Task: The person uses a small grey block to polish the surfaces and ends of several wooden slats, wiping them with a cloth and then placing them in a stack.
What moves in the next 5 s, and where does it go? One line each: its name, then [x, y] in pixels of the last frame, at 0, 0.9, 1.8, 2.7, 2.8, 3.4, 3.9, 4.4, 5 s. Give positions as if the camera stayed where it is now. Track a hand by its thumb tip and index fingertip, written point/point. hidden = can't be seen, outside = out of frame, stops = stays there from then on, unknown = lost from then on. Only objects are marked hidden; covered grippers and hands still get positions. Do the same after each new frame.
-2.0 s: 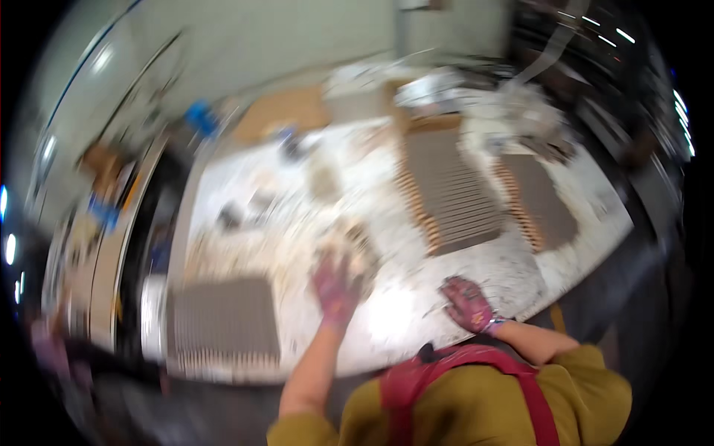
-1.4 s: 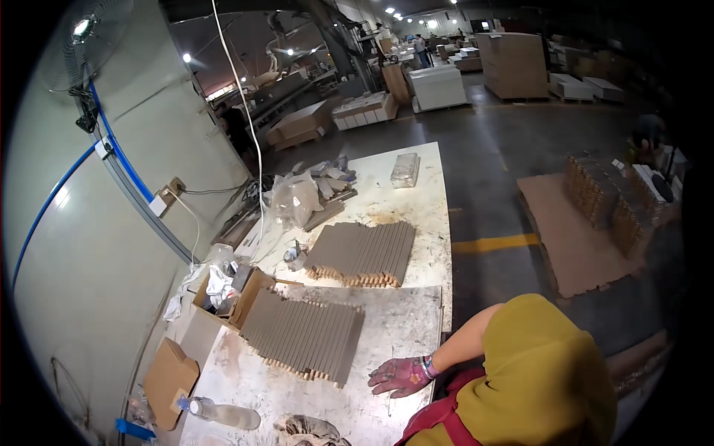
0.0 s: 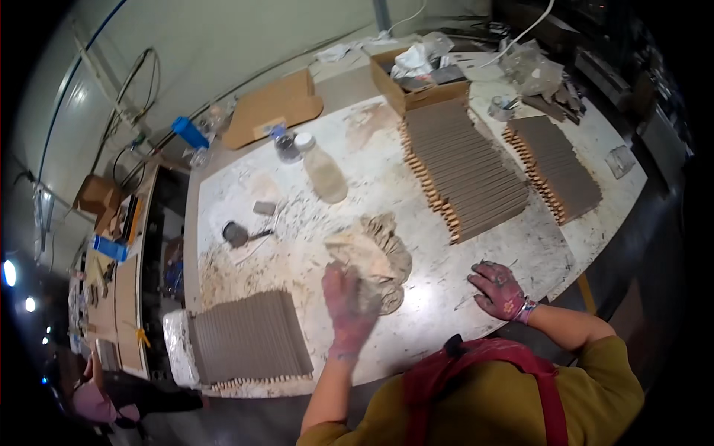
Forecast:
small grey polishing block: [264, 207] [264, 207] [341, 219] [418, 290] [425, 296] [389, 295] [317, 315] [284, 265] [238, 221]
stained beige cloth: [371, 260] [382, 220] stops
left hand: [381, 294]/[357, 268] [266, 215]/[256, 198] [332, 241]/[316, 218] [405, 305]/[414, 287] [411, 319]/[417, 299] [378, 315]/[368, 280] [292, 314]/[288, 279] [241, 247]/[234, 238] [221, 231]/[225, 230]
right hand: [478, 299]/[472, 281] [480, 307]/[472, 287] [482, 304]/[475, 285] [481, 300]/[477, 283] [484, 301]/[480, 286] [411, 278]/[386, 299] [341, 297]/[321, 312] [296, 262]/[298, 259] [258, 217]/[242, 208]

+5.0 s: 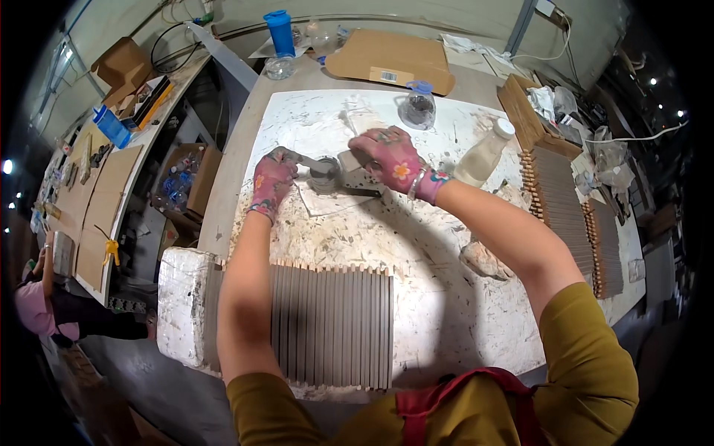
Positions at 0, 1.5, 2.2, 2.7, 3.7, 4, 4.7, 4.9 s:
small grey polishing block: [355, 163] [326, 169] [342, 153] [336, 170] [574, 301] [591, 304] [613, 293] [613, 296]
left hand: [292, 161]/[296, 161] [301, 163]/[303, 156] [316, 164]/[321, 155] [311, 169]/[315, 156] [488, 246]/[489, 229] [541, 291]/[534, 291] [586, 304]/[585, 292] [584, 300]/[582, 293]
right hand: [368, 167]/[353, 147] [332, 164]/[332, 164] [343, 150]/[338, 153] [341, 165]/[336, 170] [582, 306]/[573, 297] [599, 309]/[587, 299] [616, 299]/[615, 295] [615, 300]/[613, 295]

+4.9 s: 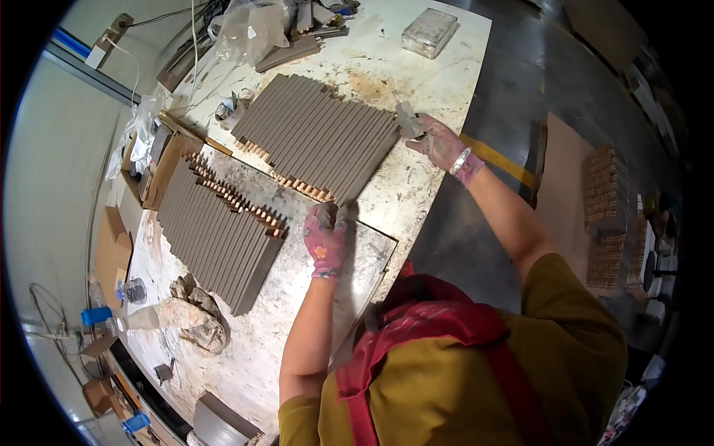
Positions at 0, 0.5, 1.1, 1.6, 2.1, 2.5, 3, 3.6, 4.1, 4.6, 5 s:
small grey polishing block: [408, 120] [407, 153] [369, 216] [357, 219] [384, 245] [308, 269] [309, 320] [314, 240] [327, 241] [324, 244] [311, 265]
stained beige cloth: [194, 318] [194, 318] [194, 318] [194, 318] [194, 318] [194, 318] [194, 318] [193, 309] [224, 323] [286, 311] [199, 389]
grey wooden slat with dowels: [370, 167] [359, 211] [330, 268] [329, 275] [329, 273] [320, 290] [337, 267] [321, 285] [328, 283] [322, 283] [321, 284]
left hand: [345, 213]/[334, 211] [326, 261]/[317, 247] [338, 284]/[317, 263] [340, 295]/[322, 270] [338, 298]/[321, 271] [369, 271]/[355, 249] [368, 276]/[359, 257] [219, 324]/[195, 314] [230, 336]/[217, 327] [293, 310]/[282, 287] [182, 386]/[164, 374]
right hand: [418, 120]/[410, 118] [422, 149]/[402, 143] [372, 222]/[368, 203] [351, 224]/[349, 207] [391, 248]/[386, 233] [324, 273]/[299, 259] [324, 312]/[310, 315] [319, 251]/[310, 226] [335, 238]/[325, 225] [332, 243]/[324, 229] [319, 277]/[309, 257]

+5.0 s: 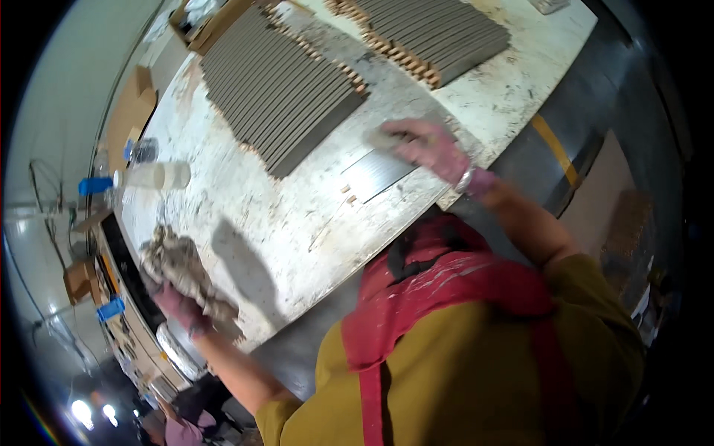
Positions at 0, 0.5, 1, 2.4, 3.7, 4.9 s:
small grey polishing block: [383, 139] [335, 222] [336, 210] [397, 116] [390, 122] [400, 122]
stained beige cloth: [187, 273] [412, 131] [416, 124] [328, 228] [315, 237] [287, 247]
left hand: [168, 265]/[151, 248] [445, 125]/[444, 100] [435, 121]/[450, 99] [341, 233]/[344, 200] [340, 235]/[340, 215] [297, 235]/[291, 209]
right hand: [391, 153]/[380, 132] [350, 224]/[332, 207] [347, 218]/[331, 196] [414, 112]/[399, 103] [400, 118]/[388, 113] [419, 115]/[402, 108]

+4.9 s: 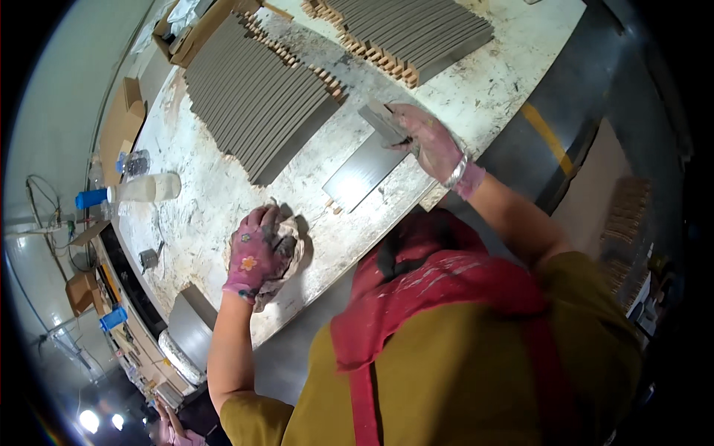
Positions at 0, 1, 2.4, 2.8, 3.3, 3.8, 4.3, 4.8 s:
small grey polishing block: [382, 123] [373, 197] [371, 132] [413, 106] [392, 120] [424, 167] [322, 182] [302, 204]
grey wooden slat with dowels: [366, 171] [380, 152] [346, 189] [357, 182] [352, 177] [357, 171] [351, 193] [344, 199]
left hand: [285, 238]/[278, 213] [364, 208]/[320, 170] [331, 231]/[327, 225] [330, 238]/[334, 232] [348, 229]/[331, 204] [356, 200]/[346, 170] [407, 199]/[391, 168] [414, 203]/[391, 172]
right hand: [400, 115]/[384, 108] [391, 210]/[374, 181] [382, 149]/[375, 119] [404, 121]/[407, 99] [400, 125]/[398, 113] [429, 172]/[426, 149] [345, 185]/[318, 173] [317, 198]/[301, 203]

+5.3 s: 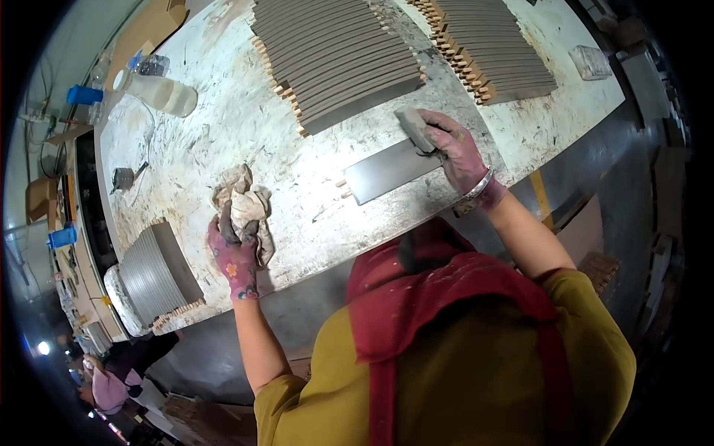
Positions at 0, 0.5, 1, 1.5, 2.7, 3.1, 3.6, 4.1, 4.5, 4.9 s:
small grey polishing block: [415, 129] [420, 128] [419, 129] [424, 129] [354, 189] [369, 181] [489, 130] [485, 113] [486, 126] [494, 142]
stained beige cloth: [243, 210] [291, 188] [273, 185] [360, 168] [444, 118] [268, 87] [279, 171] stops
grey wooden slat with dowels: [393, 169] [392, 171] [390, 170] [401, 165] [416, 159] [415, 152] [412, 160] [411, 174] [402, 177] [414, 173]
left hand: [258, 223]/[229, 201] [308, 200]/[288, 178] [287, 191]/[273, 174] [363, 176]/[354, 143] [455, 123]/[458, 98] [269, 95]/[256, 58] [362, 185]/[351, 136] [386, 201]/[381, 168] [376, 196]/[377, 181] [382, 192]/[386, 179]
right hand: [428, 130]/[416, 114] [437, 127]/[424, 114] [436, 130]/[417, 116] [448, 128]/[424, 112] [354, 196]/[344, 175] [380, 193]/[368, 168] [505, 136]/[492, 123] [499, 132]/[491, 107] [494, 130]/[487, 115] [509, 147]/[499, 136]

